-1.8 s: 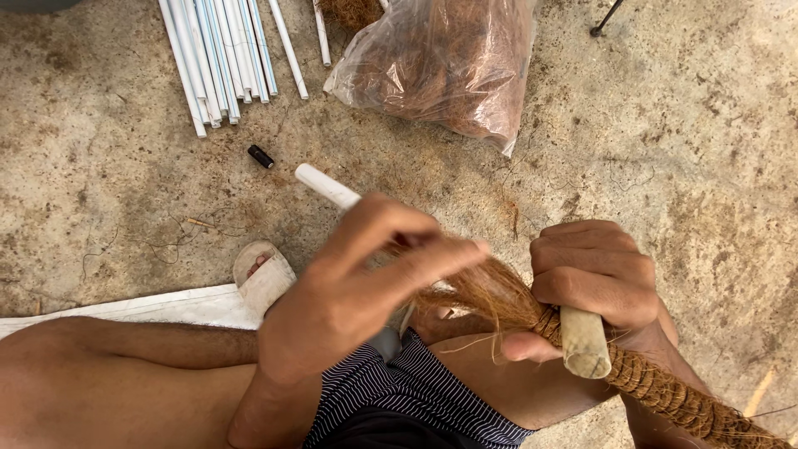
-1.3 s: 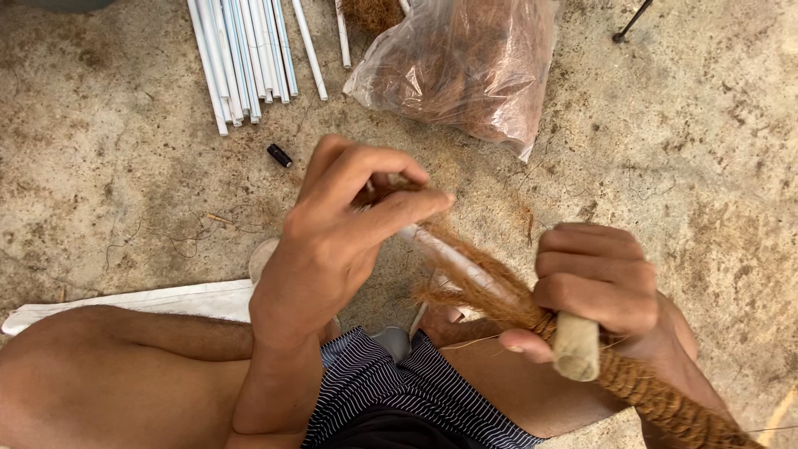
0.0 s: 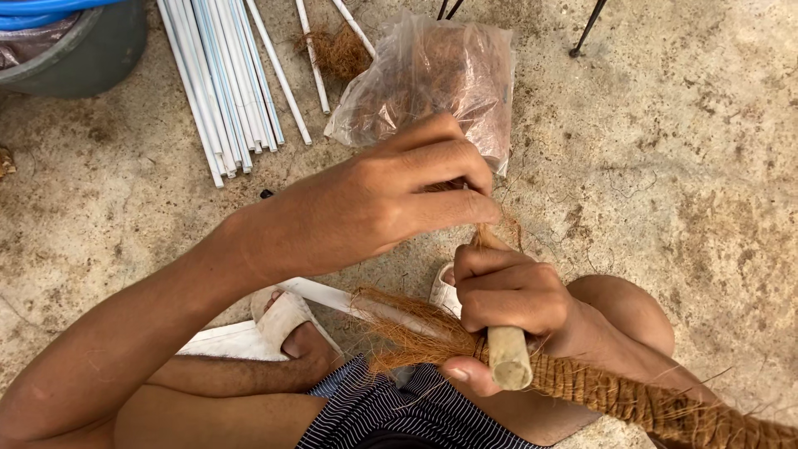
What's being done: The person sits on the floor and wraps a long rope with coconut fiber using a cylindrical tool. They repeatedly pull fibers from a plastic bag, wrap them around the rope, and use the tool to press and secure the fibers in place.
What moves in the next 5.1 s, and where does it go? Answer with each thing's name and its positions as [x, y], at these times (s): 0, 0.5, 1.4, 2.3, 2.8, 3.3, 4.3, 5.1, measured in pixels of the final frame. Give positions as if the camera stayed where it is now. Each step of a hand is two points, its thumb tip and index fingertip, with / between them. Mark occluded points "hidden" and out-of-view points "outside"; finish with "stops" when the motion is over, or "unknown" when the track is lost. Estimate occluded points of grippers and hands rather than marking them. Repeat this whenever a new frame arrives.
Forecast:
white pipe wrapped in coconut fiber: [536, 372] [525, 358] [552, 274] [552, 292] [564, 299] [559, 300] [556, 321] [551, 319]
cardboard spool of black thread: [505, 324] [508, 315] [564, 242] [574, 272] [582, 272] [575, 272] [574, 295] [573, 295]
small tuft of coconut fiber: [484, 232] [405, 125] hidden hidden hidden hidden hidden hidden
left hand: [471, 211]/[493, 217] [379, 87]/[406, 98] [468, 240]/[474, 223] [484, 319]/[496, 288] [492, 287]/[506, 284] [506, 292]/[502, 267] [475, 287]/[496, 265] [475, 277]/[482, 261]
right hand: [448, 365]/[490, 344] [445, 344]/[490, 332] [492, 275]/[527, 254] [511, 286]/[527, 274] [520, 283]/[537, 274] [513, 276]/[536, 274] [508, 303]/[528, 292] [505, 303]/[530, 294]

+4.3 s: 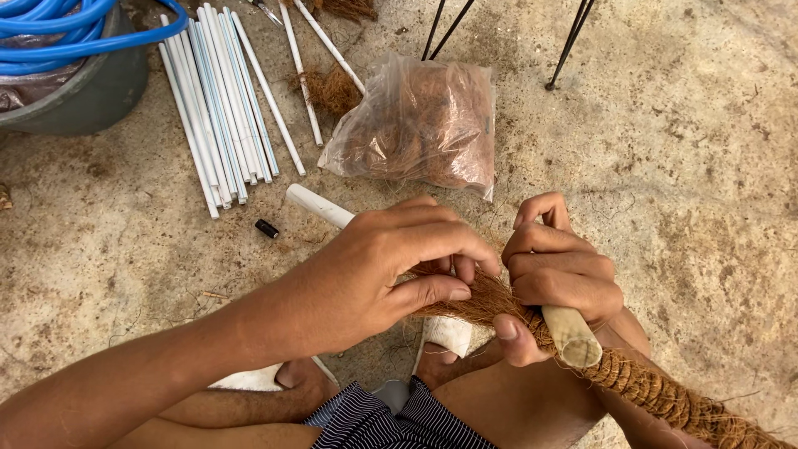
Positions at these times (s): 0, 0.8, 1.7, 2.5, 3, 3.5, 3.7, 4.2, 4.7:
white pipe wrapped in coconut fiber: [544, 331] [539, 328] [536, 330] [540, 320] [543, 318] [546, 307] [549, 298] [548, 304] [543, 308]
cardboard spool of black thread: [559, 306] [558, 306] [551, 306] [558, 296] [552, 285] [557, 276] [552, 264] [549, 276] [552, 283]
left hand: [467, 302]/[485, 280] [465, 291]/[471, 276] [463, 300]/[457, 290] [479, 319]/[486, 297] [479, 290]/[497, 272] [479, 270]/[505, 260] [472, 264]/[504, 256] [466, 269]/[496, 258] [469, 279]/[495, 259]
right hand: [498, 315]/[517, 306] [495, 316]/[519, 307] [490, 313]/[518, 308] [496, 304]/[516, 298] [496, 295]/[516, 290] [501, 280]/[518, 282] [506, 273]/[517, 273] [498, 289]/[523, 250] [493, 280]/[518, 263]

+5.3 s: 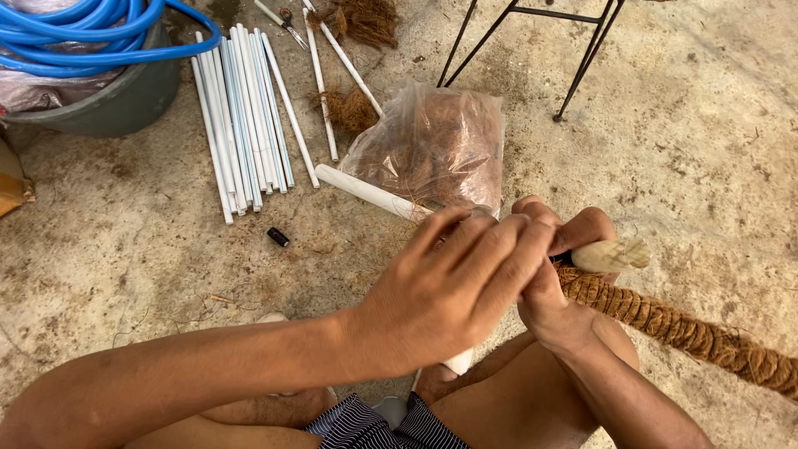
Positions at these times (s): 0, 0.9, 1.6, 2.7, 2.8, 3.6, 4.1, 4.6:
white pipe wrapped in coconut fiber: [561, 281] [533, 337] [532, 336] [509, 206] [505, 194] [497, 174] [496, 169] [499, 167]
cardboard spool of black thread: [571, 258] [555, 321] [555, 320] [493, 193] [488, 187] [472, 177] stops
left hand: [526, 270]/[550, 228] [455, 293]/[454, 274] [460, 302]/[486, 262] [450, 220]/[438, 188] [436, 203]/[426, 185] [445, 232]/[420, 179] [447, 204]/[425, 177] [446, 195]/[418, 184]
right hand: [522, 259]/[518, 247] [486, 310]/[516, 304] [482, 301]/[507, 293] [466, 190]/[479, 190] [461, 179]/[465, 181] [447, 171]/[434, 174] [449, 166]/[436, 178] [462, 152]/[451, 181]

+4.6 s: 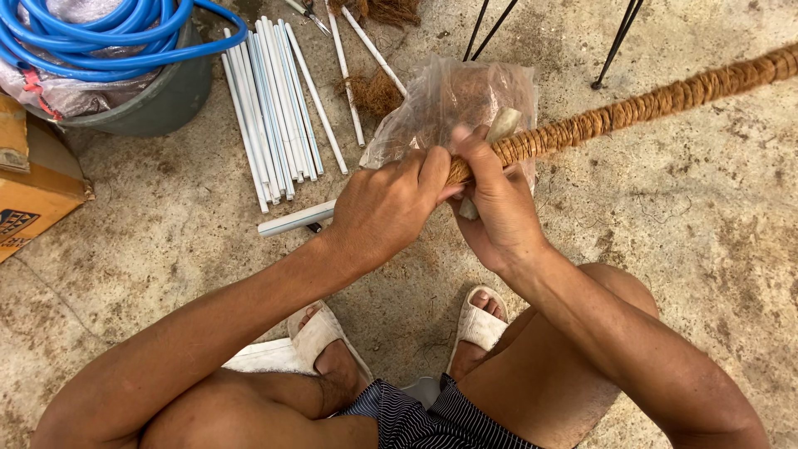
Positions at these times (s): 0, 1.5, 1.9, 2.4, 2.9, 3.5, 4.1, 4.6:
white pipe wrapped in coconut fiber: [514, 148] [502, 295] [512, 364] [504, 394] [470, 202] [478, 236] [453, 279] hidden
cardboard spool of black thread: [486, 161] [515, 287] [477, 302] [489, 279] [473, 246] [462, 342] [509, 362] [474, 272]
left hand: [457, 179]/[430, 169] [441, 297]/[428, 284] [439, 383]/[426, 358] [443, 425]/[427, 369] [413, 243]/[410, 249] [422, 282]/[415, 275] [419, 332]/[413, 311] [395, 315]/[398, 316]
right hand: [472, 134]/[461, 165] [491, 321]/[440, 280] [455, 374]/[423, 358] [449, 344]/[425, 321] [449, 227]/[452, 254] [450, 337]/[453, 320] [488, 386]/[435, 342] [496, 337]/[425, 292]

